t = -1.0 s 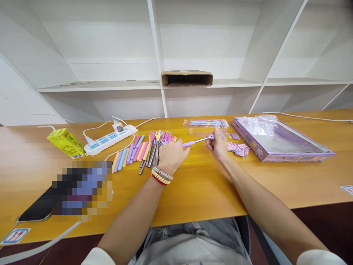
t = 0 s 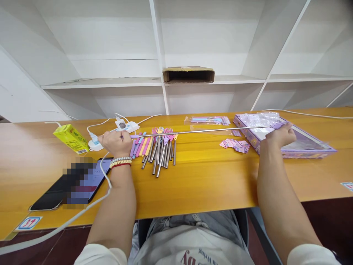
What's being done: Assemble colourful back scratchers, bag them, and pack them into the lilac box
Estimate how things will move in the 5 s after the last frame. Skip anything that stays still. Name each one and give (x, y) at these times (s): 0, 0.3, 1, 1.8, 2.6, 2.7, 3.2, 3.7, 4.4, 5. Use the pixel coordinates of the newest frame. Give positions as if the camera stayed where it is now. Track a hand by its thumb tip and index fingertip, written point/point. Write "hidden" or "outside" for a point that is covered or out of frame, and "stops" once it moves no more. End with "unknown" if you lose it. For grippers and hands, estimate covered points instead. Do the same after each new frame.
purple-clawed telescopic metal scratcher: (212, 130) (211, 131) (206, 131) (212, 137) (217, 140) (218, 139) (239, 135) (220, 134) (213, 134) (212, 136)
purple handle sleeve: (129, 137) (131, 136) (167, 135) (195, 144) (202, 151) (202, 151) (191, 147) (194, 145) (196, 144) (194, 147)
left hand: (122, 133)/(124, 141) (127, 133)/(129, 137) (165, 129)/(161, 138) (195, 146)/(194, 147) (206, 153)/(202, 151) (206, 152)/(202, 150) (199, 145)/(191, 155) (197, 147)/(196, 143) stops

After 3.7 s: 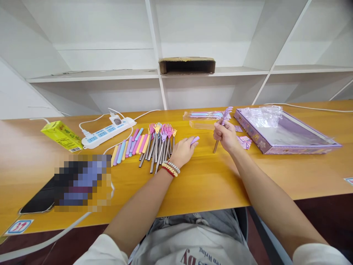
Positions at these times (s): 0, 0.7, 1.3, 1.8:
purple-clawed telescopic metal scratcher: (222, 130) (214, 130) (213, 131) (211, 134)
left hand: (197, 143)/(196, 139) (196, 144)/(196, 140) (197, 144)/(198, 139) (196, 148)/(190, 155)
right hand: (216, 124)/(220, 127) (212, 125)/(210, 132) (210, 127)/(209, 133) (207, 129)/(207, 135)

